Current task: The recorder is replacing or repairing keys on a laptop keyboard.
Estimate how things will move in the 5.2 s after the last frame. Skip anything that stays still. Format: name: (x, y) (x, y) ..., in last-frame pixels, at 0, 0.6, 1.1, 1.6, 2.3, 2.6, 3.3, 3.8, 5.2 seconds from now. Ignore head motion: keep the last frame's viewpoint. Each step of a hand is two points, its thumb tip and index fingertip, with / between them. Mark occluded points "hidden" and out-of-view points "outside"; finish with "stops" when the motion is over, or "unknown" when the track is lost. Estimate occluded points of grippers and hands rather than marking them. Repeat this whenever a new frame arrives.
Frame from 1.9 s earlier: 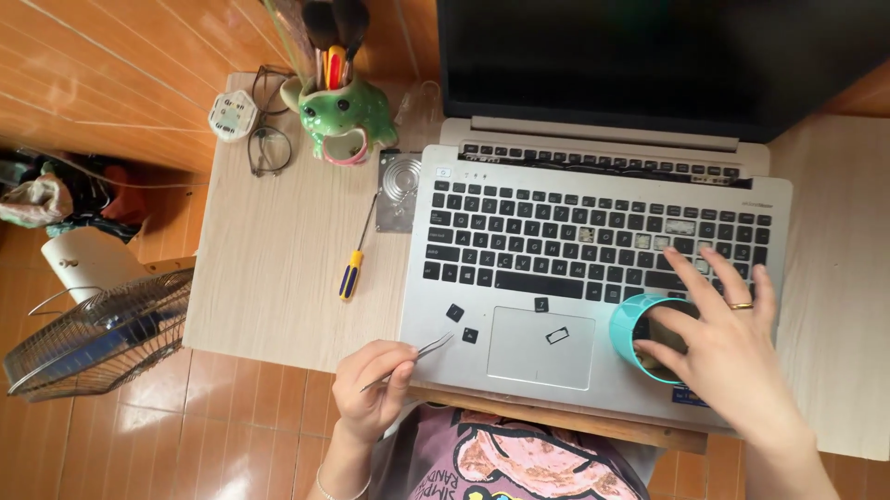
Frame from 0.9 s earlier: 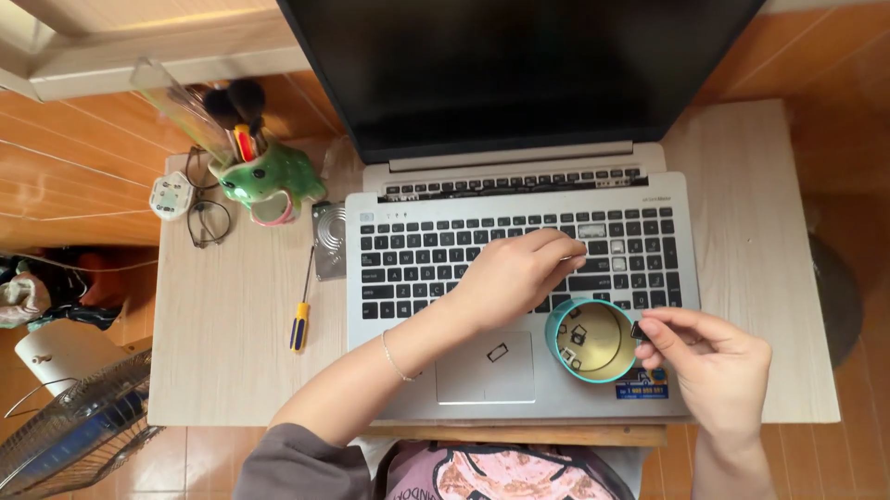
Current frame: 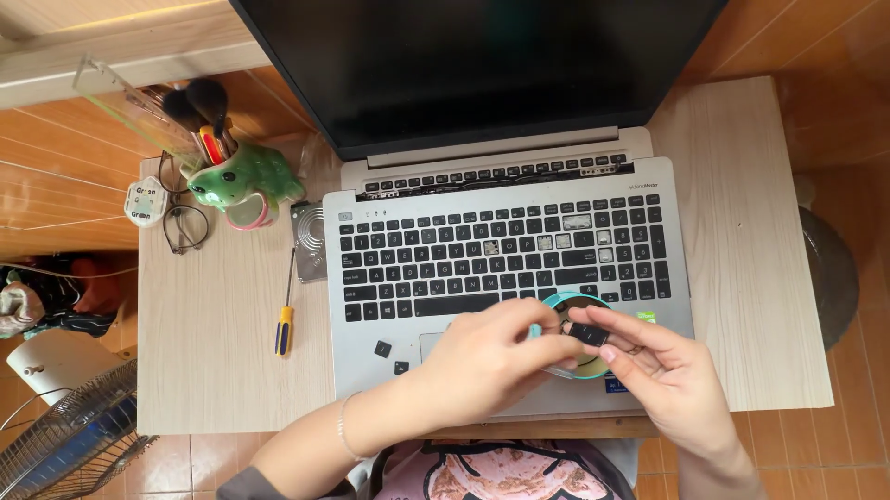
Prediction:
teal tin cup: (574, 317) (574, 317) (574, 317) (574, 317) (574, 317) (574, 317) (574, 317) (574, 317) (596, 379)
metal tweezers: (556, 369) (557, 392) (608, 327) (616, 324) (617, 341) (570, 353) (468, 379) (401, 396) hidden
wide black backspace keycap: (588, 333) (588, 337) hidden hidden hidden (531, 396) (466, 420) (434, 370) (428, 332)
small black keycap: hidden hidden (391, 323) (374, 359) (385, 364) stops
left hand: (553, 375)/(573, 350) (555, 372)/(570, 353) (379, 326)/(382, 319) (361, 366)/(360, 356) (335, 353)/(332, 344) (354, 379)/(356, 370) (445, 425)/(456, 431) (422, 386)/(424, 384) (408, 378)/(422, 353)
right hand: (605, 352)/(590, 311) (610, 347)/(611, 284) (616, 332)/(616, 301) (617, 329)/(615, 315) (615, 343)/(623, 336) (545, 400)/(551, 399) (496, 430)/(482, 420) (561, 379)/(629, 296) (564, 394)/(657, 363)

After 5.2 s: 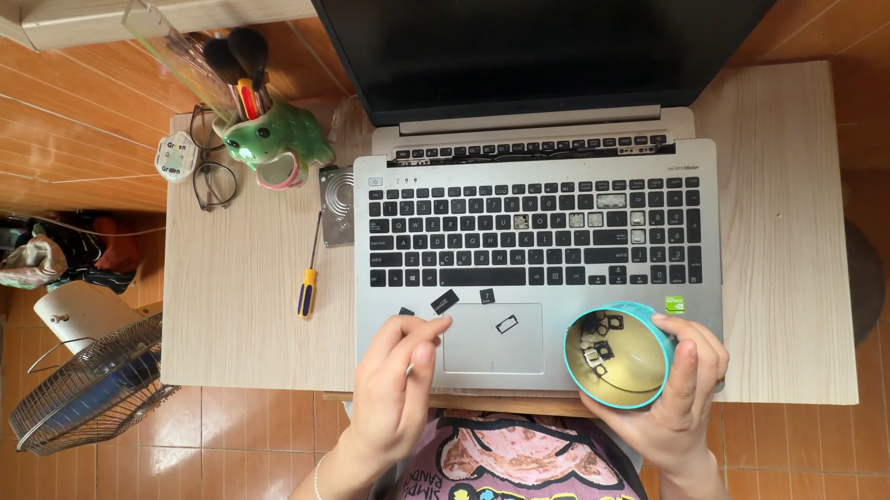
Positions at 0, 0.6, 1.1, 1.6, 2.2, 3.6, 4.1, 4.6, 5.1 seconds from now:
teal tin cup: (619, 357) (601, 371) (590, 373) (562, 383) (505, 389) (269, 264) stops
metal tweezers: hidden hidden (529, 402) (450, 425) (469, 383) (350, 330) (362, 341) hidden hidden
silver laptop keyboard panel: (537, 267) (537, 267) (537, 267) (537, 267) (537, 267) (539, 288) (539, 293) (546, 339) (540, 346)
left hand: (430, 345)/(444, 322) (567, 427)/(566, 381) (562, 403)/(562, 372) (484, 427)/(488, 417) (465, 387)/(471, 354) (351, 332)/(345, 316) (366, 342)/(364, 320) (374, 380)/(378, 388) (373, 383)/(379, 386)
right hand: (581, 373)/(687, 343) (556, 390)/(662, 338) (557, 387)/(643, 360) (530, 410)/(625, 363) (482, 429)/(537, 371) (681, 312)/(740, 291) (675, 316)/(736, 289) (691, 376)/(726, 345) (687, 383)/(727, 357)

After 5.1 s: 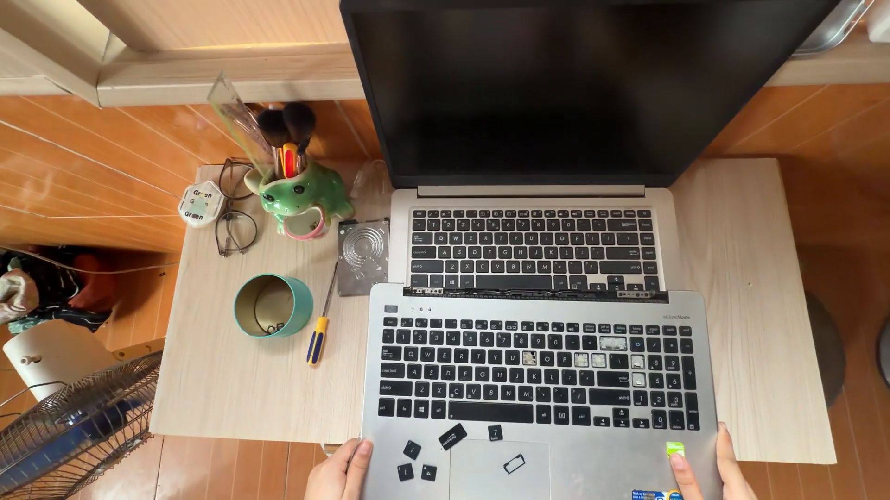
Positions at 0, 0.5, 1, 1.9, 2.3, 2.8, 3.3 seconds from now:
metal tweezers: hidden hidden hidden hidden hidden (346, 349) (563, 305)
silver laptop keyboard panel: (538, 407) (539, 411) (538, 404) (544, 370) (547, 342) (552, 330) (552, 330)
left hand: (363, 442)/(367, 445) (363, 444)/(364, 449) (362, 436)/(357, 433) (368, 398)/(363, 377) (371, 370)/(367, 347) (360, 360)/(347, 344) (540, 315)/(569, 285)
right hand: (683, 453)/(719, 426) (683, 456)/(721, 429) (678, 451)/(721, 428) (676, 423)/(725, 398) (680, 388)/(727, 363) (781, 491)/(814, 426) (783, 490)/(804, 428)

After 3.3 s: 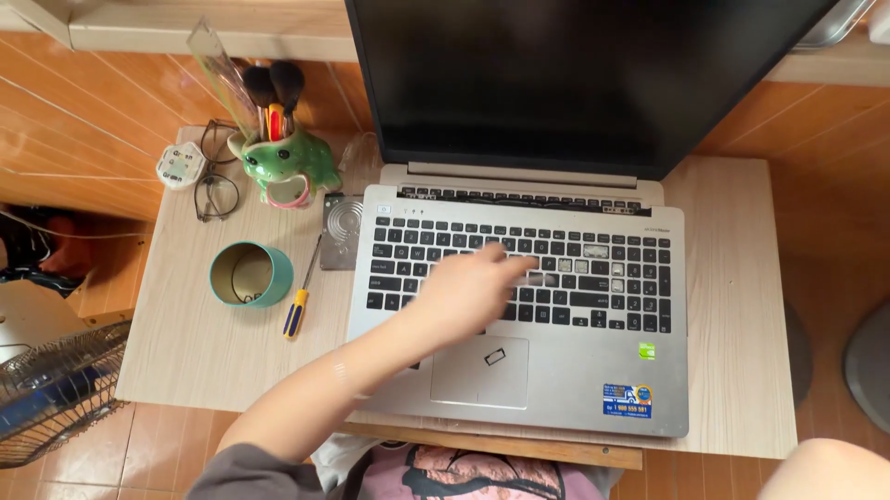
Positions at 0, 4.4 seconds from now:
metal tweezers: (526, 279) (379, 347)
left hand: (504, 288)/(532, 260) (386, 361)/(384, 341)
right hand: (720, 461)/(742, 405) outside

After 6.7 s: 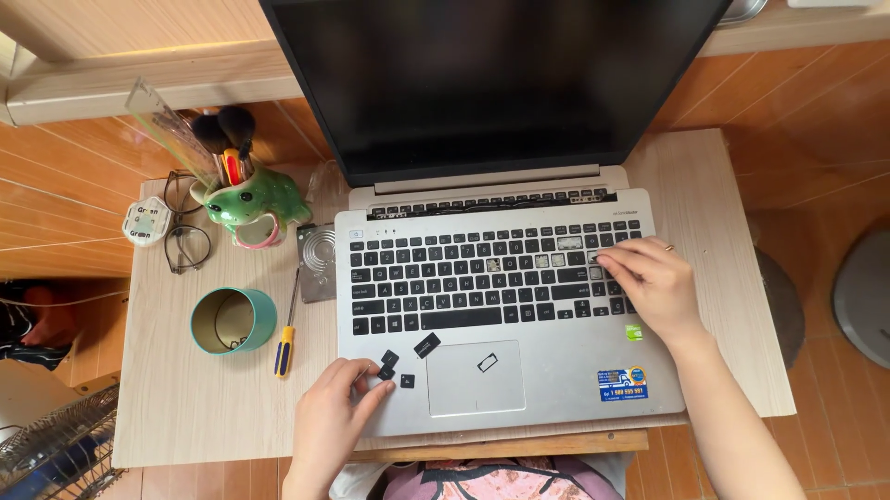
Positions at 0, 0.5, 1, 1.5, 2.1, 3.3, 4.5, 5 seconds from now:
small black keycap: (406, 381) (406, 381) (406, 381) (405, 381) hidden (602, 280) (597, 274) (597, 274)
right hand: (602, 262)/(605, 254) (594, 278)/(589, 262) (599, 272)/(598, 255) (414, 394)/(413, 373) (466, 379)/(466, 370) (607, 293)/(610, 277) (456, 363)/(453, 343) (402, 370)/(390, 352)

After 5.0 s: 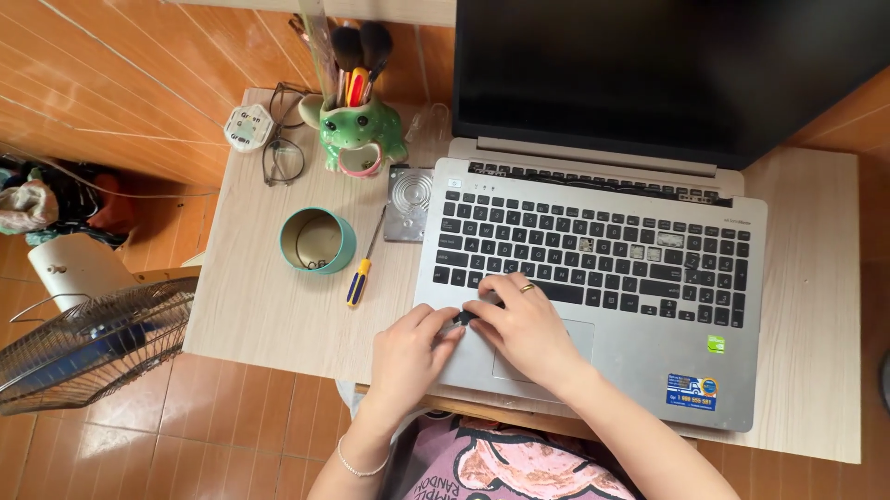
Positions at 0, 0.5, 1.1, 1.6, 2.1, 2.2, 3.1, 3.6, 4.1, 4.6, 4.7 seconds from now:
wide black backspace keycap: (503, 309) (503, 309) hidden hidden (505, 308) (505, 306) (679, 238) (673, 234) (679, 240) stops
small black keycap: (466, 315) (561, 284) (672, 247) (666, 250) stops
small black keycap: (455, 322) (464, 327) (634, 244) (645, 247) stops
left hand: (460, 332)/(453, 314) (464, 332)/(458, 322) (627, 253)/(627, 245) (640, 245)/(636, 237) (513, 292)/(508, 281) (504, 308)/(495, 293) (461, 313)/(455, 304) stops
right hand: (478, 326)/(470, 305) (532, 319)/(527, 307) (675, 252)/(673, 240) (671, 251)/(672, 239) (610, 311)/(609, 296) (567, 322)/(567, 304) (675, 255)/(670, 239) (688, 234)/(679, 219) (740, 265)/(731, 244) (681, 250)/(684, 231) (681, 253)/(682, 239)

